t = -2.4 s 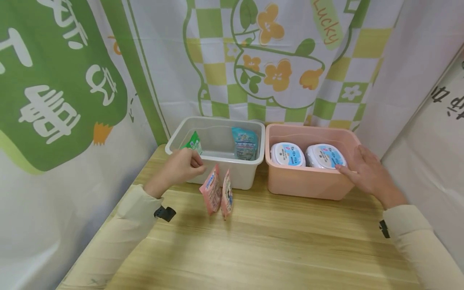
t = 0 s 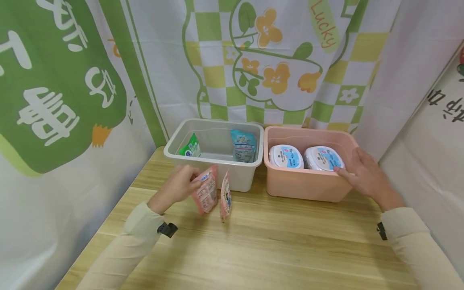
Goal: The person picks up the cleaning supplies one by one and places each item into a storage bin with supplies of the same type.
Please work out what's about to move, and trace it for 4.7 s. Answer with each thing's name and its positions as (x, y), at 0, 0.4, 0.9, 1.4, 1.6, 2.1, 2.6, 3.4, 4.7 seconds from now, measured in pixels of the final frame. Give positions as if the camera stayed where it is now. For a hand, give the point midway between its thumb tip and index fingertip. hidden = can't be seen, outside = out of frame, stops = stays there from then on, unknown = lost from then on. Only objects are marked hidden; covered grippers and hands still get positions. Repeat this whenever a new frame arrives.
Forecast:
pink detergent pouch with blue logo: (206, 190) (203, 189) (201, 184) (200, 178) (200, 175) (202, 166) (204, 156) (207, 139) (208, 124)
left hand: (196, 182) (193, 180) (193, 174) (190, 168) (189, 165) (192, 154) (194, 143) (197, 124) (198, 110)

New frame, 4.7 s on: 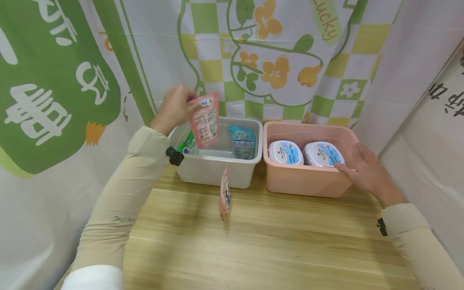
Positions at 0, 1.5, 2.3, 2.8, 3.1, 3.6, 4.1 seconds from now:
pink detergent pouch with blue logo: (205, 121) (208, 139) (208, 142) stops
left hand: (195, 106) (200, 130) (199, 139) (200, 141) (201, 143) (199, 144) (198, 139)

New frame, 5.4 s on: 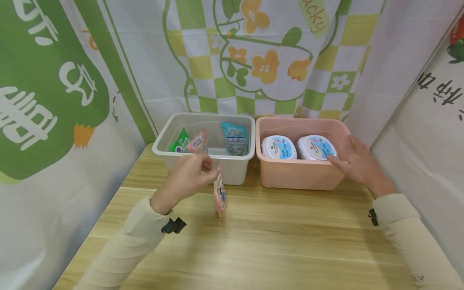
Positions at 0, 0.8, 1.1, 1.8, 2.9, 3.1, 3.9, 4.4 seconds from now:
pink pouch with floral cartoon picture: (220, 193) (220, 193) (220, 192) (218, 190) (215, 188) (214, 186) (212, 172) (213, 159)
left hand: (210, 169) (213, 184) (214, 189) (210, 188) (201, 181) (199, 180) (195, 164) (195, 151)

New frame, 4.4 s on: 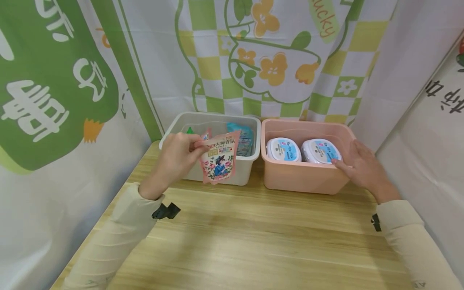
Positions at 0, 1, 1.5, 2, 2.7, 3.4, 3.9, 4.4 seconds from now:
pink pouch with floral cartoon picture: (219, 159) (226, 131) (230, 126) (232, 126) (232, 132) (233, 138) (235, 140) (236, 143)
left hand: (202, 150) (207, 122) (212, 118) (217, 116) (216, 123) (218, 131) (220, 135) (221, 139)

